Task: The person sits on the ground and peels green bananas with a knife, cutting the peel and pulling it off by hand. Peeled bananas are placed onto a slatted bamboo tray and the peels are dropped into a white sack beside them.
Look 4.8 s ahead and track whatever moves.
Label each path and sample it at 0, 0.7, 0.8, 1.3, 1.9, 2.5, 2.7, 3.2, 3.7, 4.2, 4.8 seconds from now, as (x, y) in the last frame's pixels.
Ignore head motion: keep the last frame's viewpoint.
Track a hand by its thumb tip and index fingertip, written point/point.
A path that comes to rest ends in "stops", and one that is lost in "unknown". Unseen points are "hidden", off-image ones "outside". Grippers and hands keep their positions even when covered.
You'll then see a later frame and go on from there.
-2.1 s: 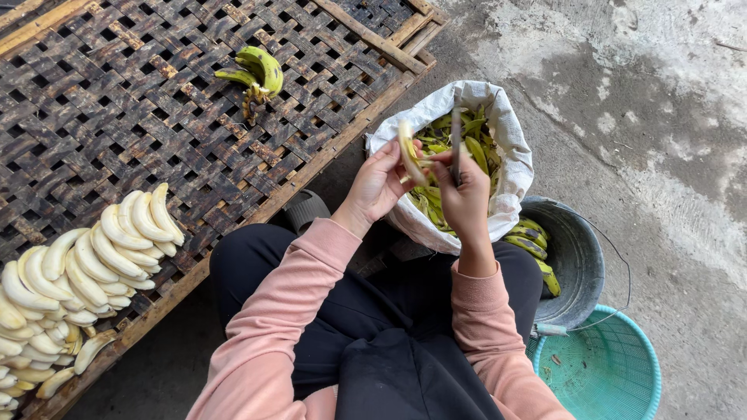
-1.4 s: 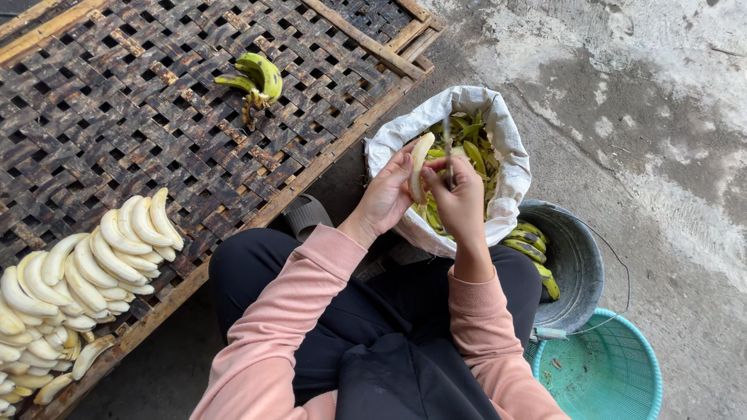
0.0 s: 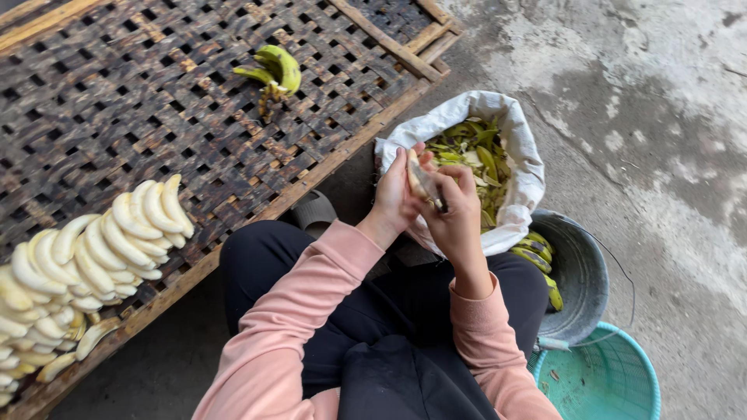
kitchen knife: (430, 189) (391, 193) (391, 190) (408, 197) (515, 123) (513, 141) (498, 150) (490, 161) (485, 173) (464, 176) (490, 153)
peeled banana: (417, 175) (375, 152) (380, 156) (407, 181) (298, 137) hidden hidden hidden hidden hidden hidden
green banana: (285, 65) (285, 65) (285, 65) (285, 65) (285, 65) (285, 65) (285, 65) (290, 48) (418, 111) (436, 157) (393, 127)
left hand: (401, 148)/(422, 140) (338, 113)/(365, 115) (343, 117)/(370, 122) (381, 142)/(410, 147) (297, 115)/(292, 108) (110, 148)/(72, 130) (299, 72)/(272, 42) (299, 57)/(264, 26) (418, 120)/(421, 95) (430, 170)/(445, 160) (399, 137)/(408, 116)
right hand: (409, 203)/(431, 169) (403, 212)/(397, 172) (404, 207)/(399, 168) (415, 191)/(411, 152) (503, 156)/(544, 125) (508, 166)/(545, 131) (494, 174)/(532, 139) (485, 182)/(521, 151) (484, 184)/(500, 144) (463, 184)/(459, 168) (485, 158)/(496, 146)

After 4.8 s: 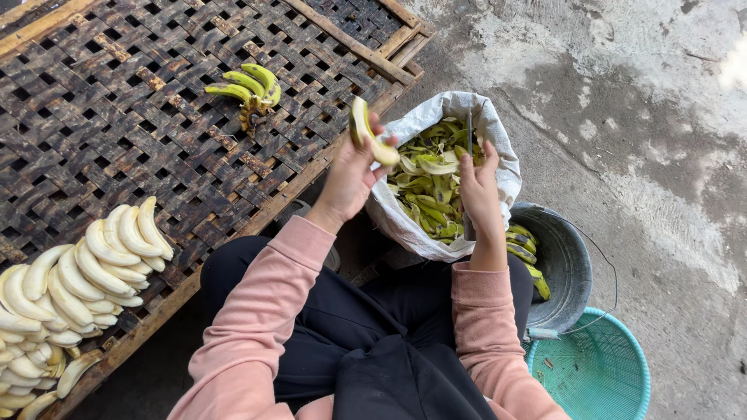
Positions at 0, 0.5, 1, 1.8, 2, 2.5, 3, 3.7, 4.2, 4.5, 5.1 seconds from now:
kitchen knife: (469, 152) (472, 155) (457, 153) (510, 168) (479, 174) (451, 148) (463, 163) (371, 197) (378, 184) (373, 172) (465, 130)
green banana: (369, 134) (418, 172) (409, 176) (381, 144) (380, 139) (407, 155) (407, 163) (331, 160) (368, 179) (374, 185) (149, 192)
left hand: (377, 142)/(385, 121) (407, 167)/(420, 155) (418, 174)/(411, 157) (353, 132)/(364, 131) (349, 130)/(356, 127) (415, 167)/(416, 153) (395, 150)/(393, 126) (309, 117)/(332, 114) (348, 134)/(370, 140) (360, 149)/(378, 150) (175, 151)/(157, 143)
right hand: (465, 157)/(474, 143) (445, 164)/(445, 166) (425, 178)/(436, 152) (489, 154)/(486, 157) (457, 165)/(473, 151) (447, 161)/(450, 157) (427, 172)/(433, 152) (385, 213)/(376, 175) (387, 198)/(382, 159) (388, 191)/(381, 155) (470, 159)/(495, 119)

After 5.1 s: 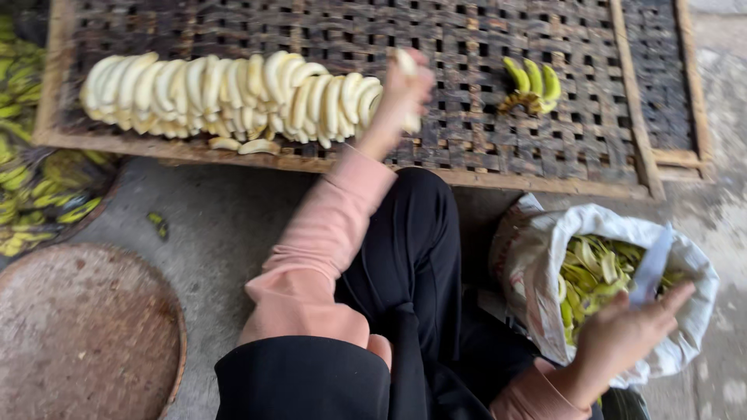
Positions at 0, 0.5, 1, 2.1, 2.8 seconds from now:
kitchen knife: (649, 273) (650, 294) (610, 290) (608, 290) (621, 303)
green banana: (551, 82) (551, 82) (532, 79) (613, 246) (605, 260)
small bunch of green bananas: (529, 89) (529, 89) (504, 86) (519, 91) (519, 91)
left hand: (428, 76)/(422, 60) (408, 46)/(409, 15) (531, 92)/(542, 55) (582, 255)/(610, 257) (571, 258)/(606, 267)
right hand: (624, 297)/(692, 293) (621, 312)/(689, 312) (588, 302)/(647, 299) (594, 309)/(627, 285) (635, 313)/(601, 284)

